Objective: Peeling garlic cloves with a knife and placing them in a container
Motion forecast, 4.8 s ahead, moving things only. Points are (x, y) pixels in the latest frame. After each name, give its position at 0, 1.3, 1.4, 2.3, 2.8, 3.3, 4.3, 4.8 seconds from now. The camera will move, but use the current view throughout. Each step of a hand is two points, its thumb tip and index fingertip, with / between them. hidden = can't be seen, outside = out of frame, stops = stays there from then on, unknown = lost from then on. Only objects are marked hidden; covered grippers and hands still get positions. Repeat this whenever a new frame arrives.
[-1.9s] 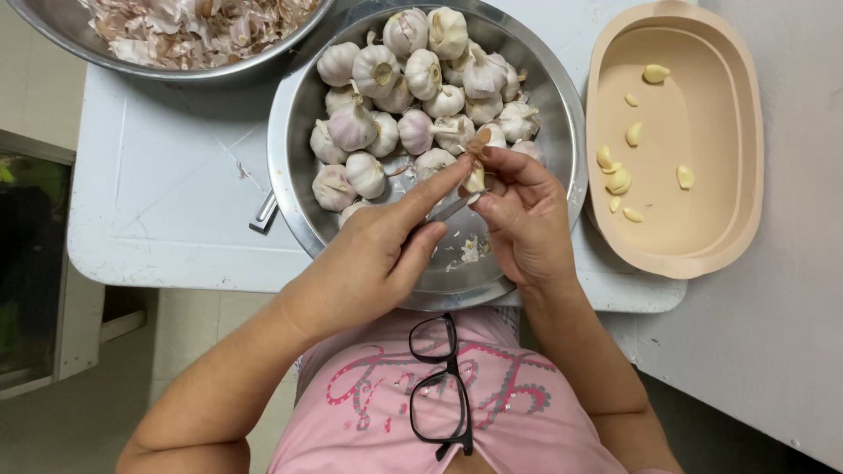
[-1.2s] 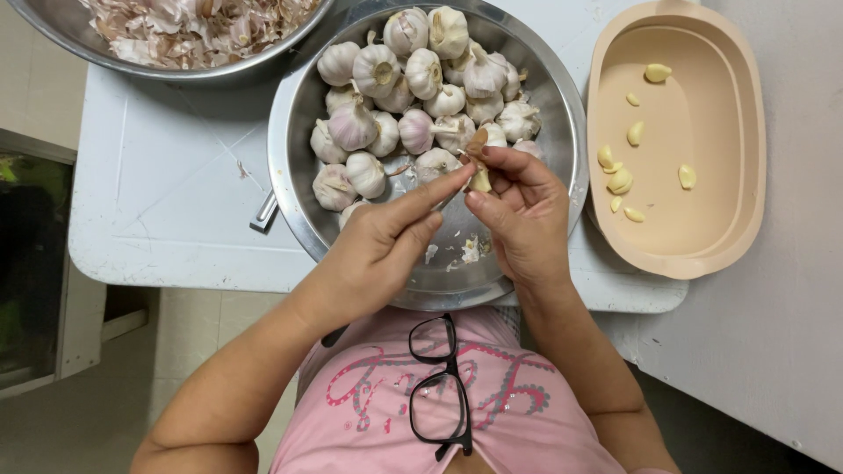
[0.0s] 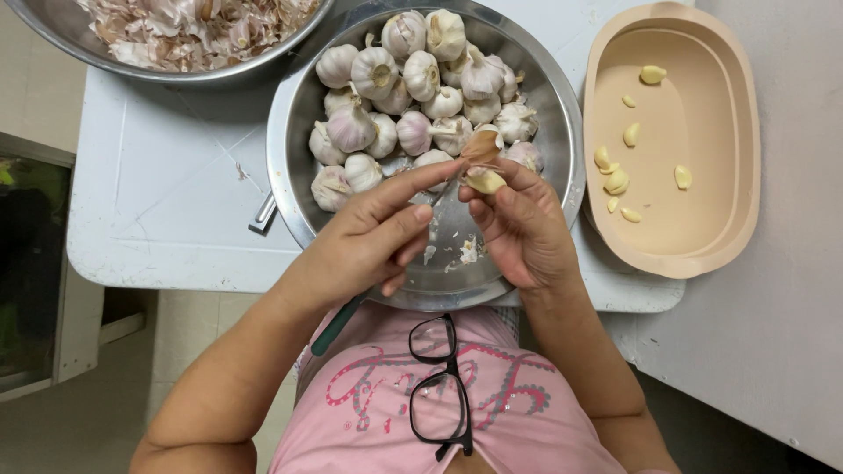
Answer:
green-handled knife: (389, 263) (195, 116) (183, 123) (362, 279) (464, 201) (464, 208) (402, 259) (360, 290)
plump garlic clove: (485, 182) (493, 169) (529, 157) (636, 168) stops
partial garlic bulb with long stem: hidden hidden (508, 192) (491, 183) (514, 164) (510, 172) (489, 163) (475, 181)
left hand: (430, 212)/(459, 162) outside outside (437, 176)/(450, 121) (456, 218)/(485, 163) (457, 226)/(488, 166) (446, 196)/(464, 135) (454, 182)/(445, 181)
right hand: (501, 195)/(485, 161) (498, 186)/(493, 157) (536, 168)/(536, 146) (484, 200)/(482, 171) (535, 170)/(503, 132) (527, 177)/(492, 152) (500, 191)/(489, 121) (465, 190)/(468, 181)

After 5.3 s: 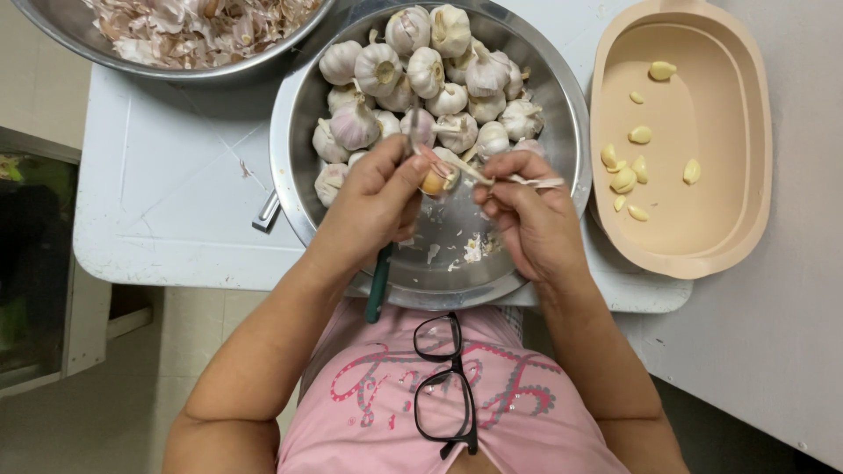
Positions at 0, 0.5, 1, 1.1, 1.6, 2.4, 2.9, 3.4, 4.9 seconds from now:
green-handled knife: (387, 253) (359, 303) (419, 190) (422, 184) (479, 172) (486, 189) (485, 183) (470, 186) (465, 192)
small thin garlic clove: hidden (453, 183) (469, 200) (487, 168) (493, 164) (495, 168) (487, 170) (478, 172) (480, 166)
left hand: (422, 156)/(437, 165) (451, 194)/(446, 182) (461, 206)/(444, 191) (459, 204)/(444, 190) (470, 188)/(486, 152) (482, 208)/(494, 170) (485, 202)/(494, 170) (465, 198)/(479, 175) (463, 203)/(479, 160)
right hand: (495, 183)/(499, 171) (458, 194)/(462, 171) (471, 188)/(469, 172) (497, 169)/(490, 149) (512, 166)/(508, 149) (500, 175)/(503, 159) (496, 178)/(499, 163) (497, 176)/(494, 157) (480, 183)/(490, 154)

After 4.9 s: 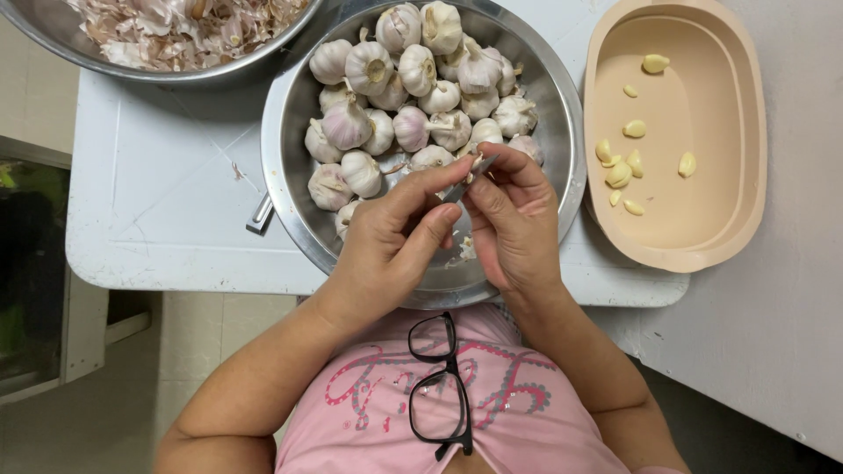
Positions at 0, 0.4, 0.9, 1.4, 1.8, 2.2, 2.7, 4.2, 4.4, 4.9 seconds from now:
green-handled knife: (458, 191) (460, 188) (449, 193) (454, 192) (454, 193) (448, 194) (444, 195) hidden (187, 123) (341, 310)
small thin garlic clove: (474, 165) (474, 164) (473, 165) (471, 165) (470, 167) (468, 168) (469, 170) (615, 134) stops
large garlic clove: hidden hidden hidden hidden hidden hidden hidden (425, 208) (436, 194) (469, 152)
left hand: (456, 203)/(472, 159) (454, 197)/(476, 158) (447, 202)/(466, 165) (452, 210)/(468, 164) (447, 208)/(468, 167) (446, 207)/(463, 162) (437, 204)/(461, 168) unknown
right hand: (475, 182)/(484, 152) (475, 181)/(485, 153) (476, 179)/(494, 161) (471, 181)/(487, 165) (469, 182)/(488, 168) (471, 179)/(486, 167) (468, 184)/(484, 167) (451, 211)/(437, 194) (420, 230)/(413, 207) (474, 163)/(472, 129)

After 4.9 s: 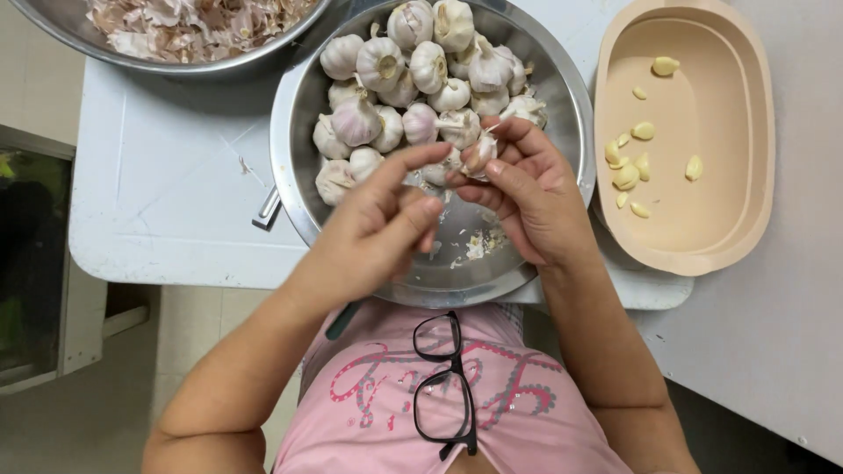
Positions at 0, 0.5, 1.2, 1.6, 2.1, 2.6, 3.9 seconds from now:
green-handled knife: (350, 311) (454, 194) (452, 186) (452, 184) (417, 205) (451, 187) (464, 196)
large garlic clove: (479, 154) (473, 160) (475, 153) (473, 147) (491, 151) (478, 162) (478, 179)
left hand: (434, 200)/(449, 149) (447, 214)/(457, 142) (443, 215)/(459, 142) (442, 211)/(456, 136) (423, 189)/(440, 134) (452, 199)/(477, 141) (460, 217)/(474, 170)
right hand: (484, 165)/(482, 131) (488, 173)/(491, 138) (483, 169)/(487, 139) (479, 162)/(482, 136) (499, 157)/(506, 138) (495, 171)/(502, 163) (484, 194)/(492, 161)

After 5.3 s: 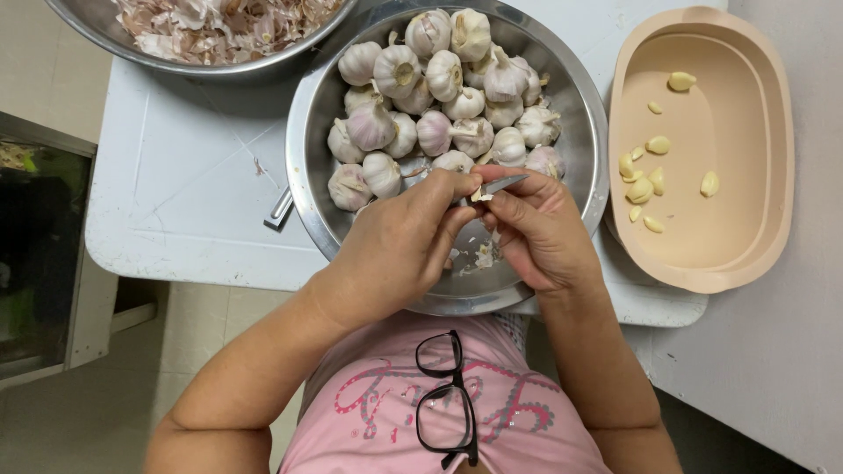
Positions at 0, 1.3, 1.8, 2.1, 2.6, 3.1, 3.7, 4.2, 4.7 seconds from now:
green-handled knife: (485, 190) (487, 186) (311, 168) (229, 159) (225, 161) (470, 197) (481, 193) (461, 201) (464, 205)
large garlic clove: (482, 192) (484, 175) (480, 195) (478, 184) (493, 171) (495, 167) (501, 175) (499, 178) (502, 171)
left hand: (467, 217)/(472, 190) (471, 216)/(477, 192) (429, 155)/(436, 131) outside/(247, 17) outside/(236, 11) (463, 216)/(485, 151) (463, 215)/(498, 160) (462, 215)/(490, 157) (458, 228)/(486, 167)
right hand: (492, 202)/(483, 175) (500, 182)/(497, 153) (488, 209)/(483, 164) (488, 200)/(489, 156) (505, 171)/(505, 152) (499, 188)/(504, 154) (497, 195)/(512, 163) (509, 188)/(506, 154) (512, 183)/(510, 153)

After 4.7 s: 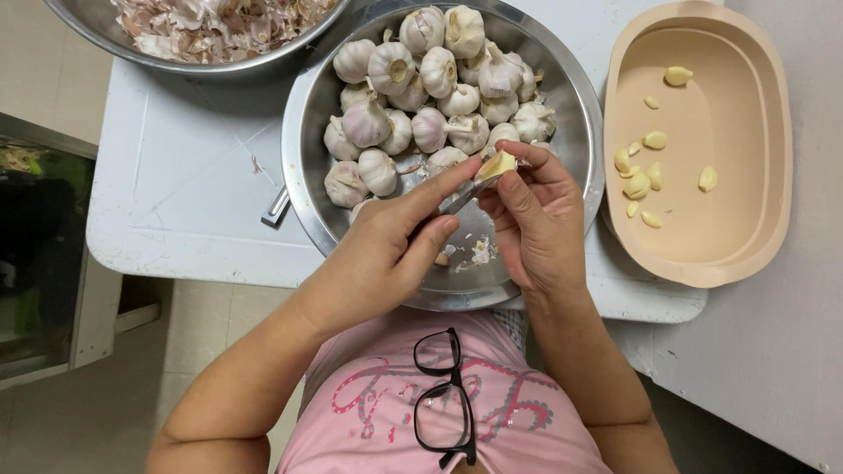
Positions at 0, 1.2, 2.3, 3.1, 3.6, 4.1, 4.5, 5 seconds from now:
green-handled knife: (457, 199) (455, 208) (461, 203) (456, 203) (475, 196) (453, 204) (466, 202) (464, 201)
right hand: (507, 177)/(505, 148) (500, 185)/(496, 152) (499, 190)/(510, 142) (508, 183)/(505, 148) (491, 196)/(494, 158) (491, 189)/(499, 159) (488, 189)/(495, 162) (486, 189)/(502, 170)

